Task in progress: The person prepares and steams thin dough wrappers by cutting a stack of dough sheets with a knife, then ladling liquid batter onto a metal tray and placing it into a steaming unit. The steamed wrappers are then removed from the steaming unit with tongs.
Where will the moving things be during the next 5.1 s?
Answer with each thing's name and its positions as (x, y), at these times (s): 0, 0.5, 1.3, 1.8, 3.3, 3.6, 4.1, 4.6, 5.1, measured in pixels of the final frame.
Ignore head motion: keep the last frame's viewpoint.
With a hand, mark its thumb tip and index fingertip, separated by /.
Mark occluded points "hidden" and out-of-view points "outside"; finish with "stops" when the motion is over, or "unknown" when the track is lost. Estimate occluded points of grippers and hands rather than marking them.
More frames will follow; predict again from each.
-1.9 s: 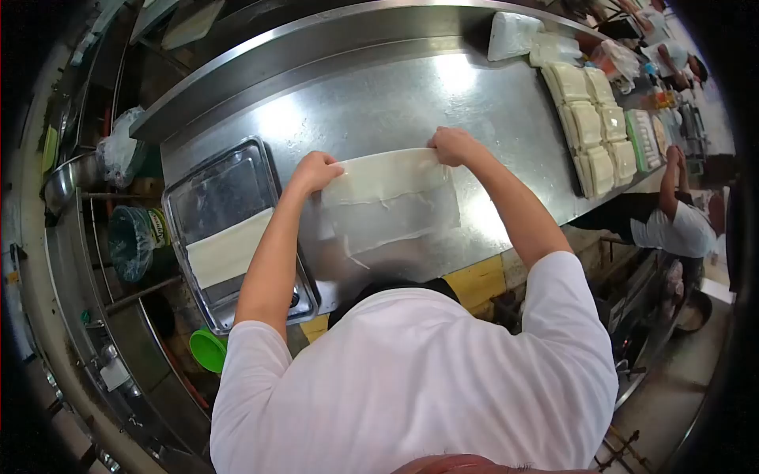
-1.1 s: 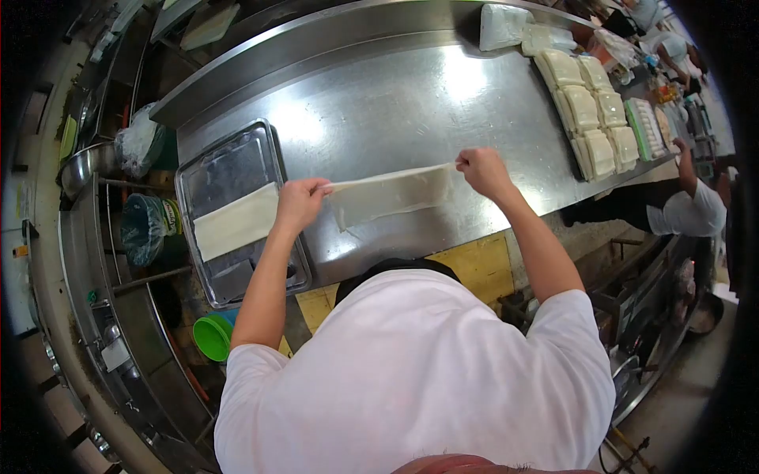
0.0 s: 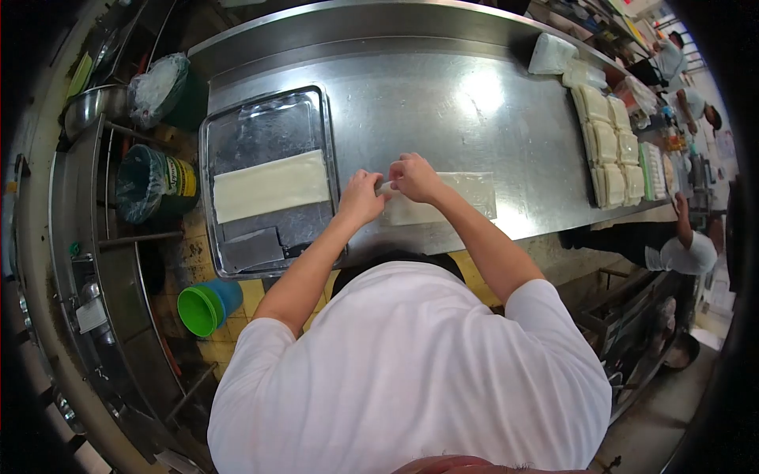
long folded dough sheet: (439, 198) (446, 197) (584, 227) (367, 224) (260, 188) (265, 188) stops
black-handled cleaver: (261, 249) (261, 249) (261, 249) (261, 249) (261, 249) (261, 249) (261, 249) (265, 247) (246, 230)
left hand: (384, 191)/(379, 182) (399, 184)/(385, 186) (599, 199)/(586, 194) (290, 195)/(284, 202) (205, 182)/(208, 184) (214, 185)/(214, 187) (216, 211)/(206, 203) (224, 248)/(219, 236) (198, 234)/(195, 223)
right hand: (397, 183)/(397, 180) (477, 218)/(475, 211) (506, 216)/(503, 207) (438, 221)/(428, 212) (308, 163)/(306, 159) (310, 169)/(310, 166) (300, 211)/(303, 200) (297, 257)/(291, 246) (266, 258)/(285, 249)

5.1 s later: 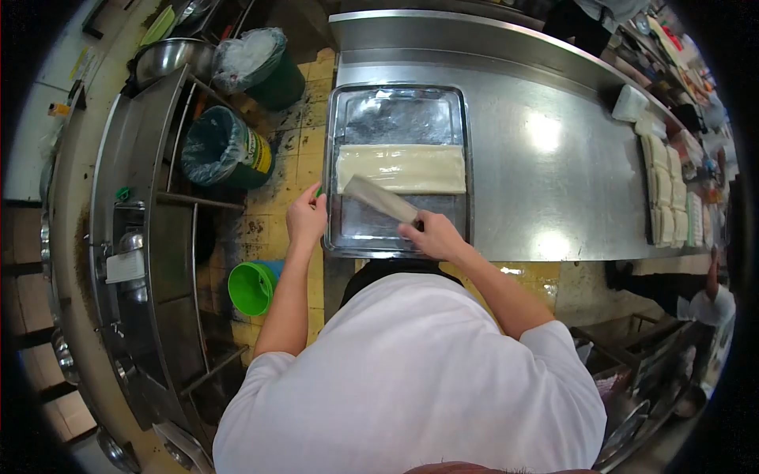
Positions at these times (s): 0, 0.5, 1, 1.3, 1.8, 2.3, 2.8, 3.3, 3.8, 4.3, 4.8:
square stack of dough wrappers: hidden hidden hidden hidden hidden (437, 167) (437, 167) (427, 169) (435, 175) (437, 176) (438, 194)
black-handled cleaver: (387, 203) (407, 175) (405, 175) (405, 179) (405, 179) (399, 162) (390, 218) (389, 228) stops
left hand: (323, 196)/(319, 185) (316, 172)/(317, 163) (338, 152)/(340, 143) (396, 133)/(396, 124) (407, 141)/(406, 133) (391, 125)/(388, 116) (317, 159)/(318, 150) (318, 171)/(320, 165) (307, 204)/(305, 196) (305, 218)/(303, 209) (349, 159)/(348, 147)
right hand: (407, 234)/(421, 231) (408, 185)/(399, 209) (404, 189)/(395, 211) (403, 188)/(394, 210) (405, 190)/(394, 213) (402, 169)/(397, 190) (419, 240)/(416, 224) (426, 163)/(426, 148) (420, 163)/(422, 154) (431, 167)/(427, 163) (440, 191)/(432, 186)

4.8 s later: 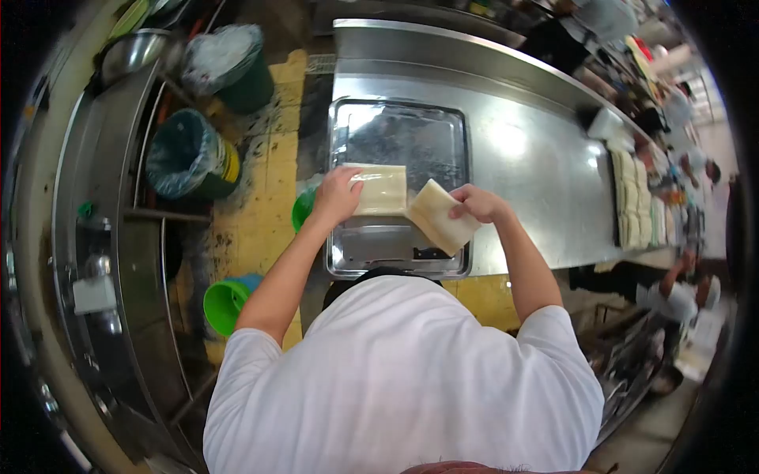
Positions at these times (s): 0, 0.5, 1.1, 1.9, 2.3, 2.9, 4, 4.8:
square stack of dough wrappers: (442, 217) (443, 249) (448, 262) (495, 290) (536, 319) (582, 328) (643, 207) (626, 166)
square stack of dough wrappers: (376, 190) (372, 192) (369, 191) (380, 203) (474, 241) (569, 276) (599, 236) (609, 265)
left hand: (360, 182)/(357, 169) (382, 176)/(365, 167) (386, 185)/(373, 177) (398, 208)/(399, 204) (499, 252)/(496, 248) (589, 282)/(586, 280) (613, 237)/(608, 234) (617, 263)/(611, 261)
right hand: (451, 217)/(442, 211) (454, 254)/(446, 240) (460, 269)/(454, 254) (510, 298)/(504, 281) (545, 329)/(542, 314) (591, 335)/(588, 325) (650, 208)/(645, 203) (633, 167)/(629, 162)

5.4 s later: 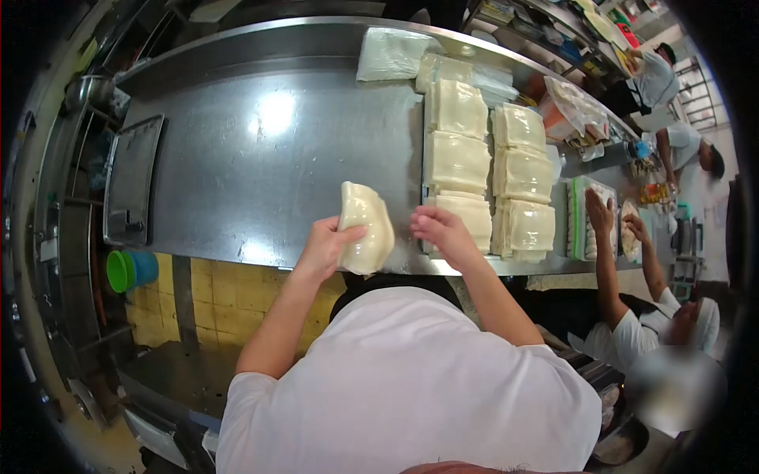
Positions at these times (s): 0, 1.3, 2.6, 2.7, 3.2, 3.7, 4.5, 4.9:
square stack of dough wrappers: (365, 229) (530, 127) (521, 133) stops
left hand: (364, 229)/(366, 222) (528, 126)/(522, 123) (348, 274)/(342, 265) (300, 290)/(292, 281) (203, 365)/(200, 361) (168, 375)/(170, 374) (151, 430)/(159, 434) (152, 433)/(158, 440)
right hand: (423, 217)/(415, 211) (544, 124)/(540, 121) (399, 228)/(392, 221) (343, 249)/(336, 241) (200, 349)/(195, 343) (136, 333)/(137, 330) (110, 357)/(110, 355) (113, 367)/(114, 366)

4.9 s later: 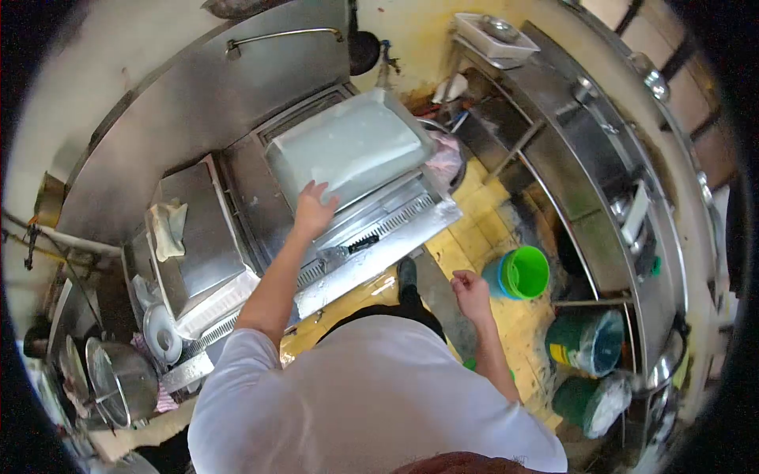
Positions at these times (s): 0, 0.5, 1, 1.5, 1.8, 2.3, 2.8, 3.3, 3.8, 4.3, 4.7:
metal swivel faucet spout: (287, 33) (287, 33) (262, 68) (258, 67) (258, 67) (258, 67) (273, 46) (277, 31) stops
left hand: (336, 198)/(325, 184) (336, 228)/(325, 216) (324, 237)/(312, 229) (322, 155)/(317, 152) (299, 125)/(296, 131) (299, 102)/(297, 111) (322, 153)/(319, 155) (297, 268)/(296, 267) (271, 359)/(267, 355) (267, 454)/(266, 452) (241, 468)/(243, 468)
right hand: (455, 280)/(455, 274) (377, 62)/(377, 57) (290, 104)/(290, 98) (277, 121)/(274, 126) (303, 122)/(292, 114) (284, 102)/(275, 124) (305, 62)/(301, 66) (325, 91)/(323, 90) (277, 283)/(269, 271) (203, 404)/(195, 397) (133, 415)/(130, 411)

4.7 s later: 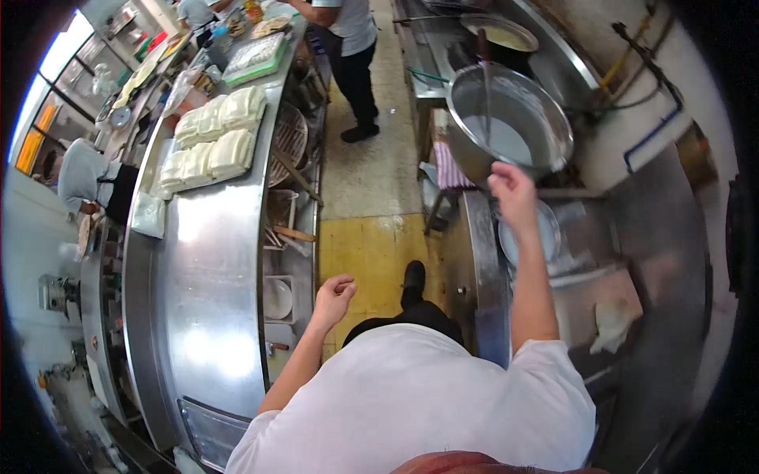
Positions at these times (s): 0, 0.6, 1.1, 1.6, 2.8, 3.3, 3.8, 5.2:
long-handled metal ladle: (486, 85) (486, 95) (529, 118) (506, 144) (534, 152) (515, 142) (505, 151) (521, 147)
left hand: (354, 286)/(351, 280) (354, 197)/(350, 196) (408, 136)/(410, 132) (466, 123)/(466, 119) (468, 128)/(465, 121) stops
right hand: (492, 178)/(493, 168) (468, 30)/(472, 23) (550, 83)/(552, 82) (517, 136)/(531, 141) (553, 171)/(553, 173) (527, 170)/(530, 173) (524, 162)/(531, 165) (531, 173)/(531, 176)

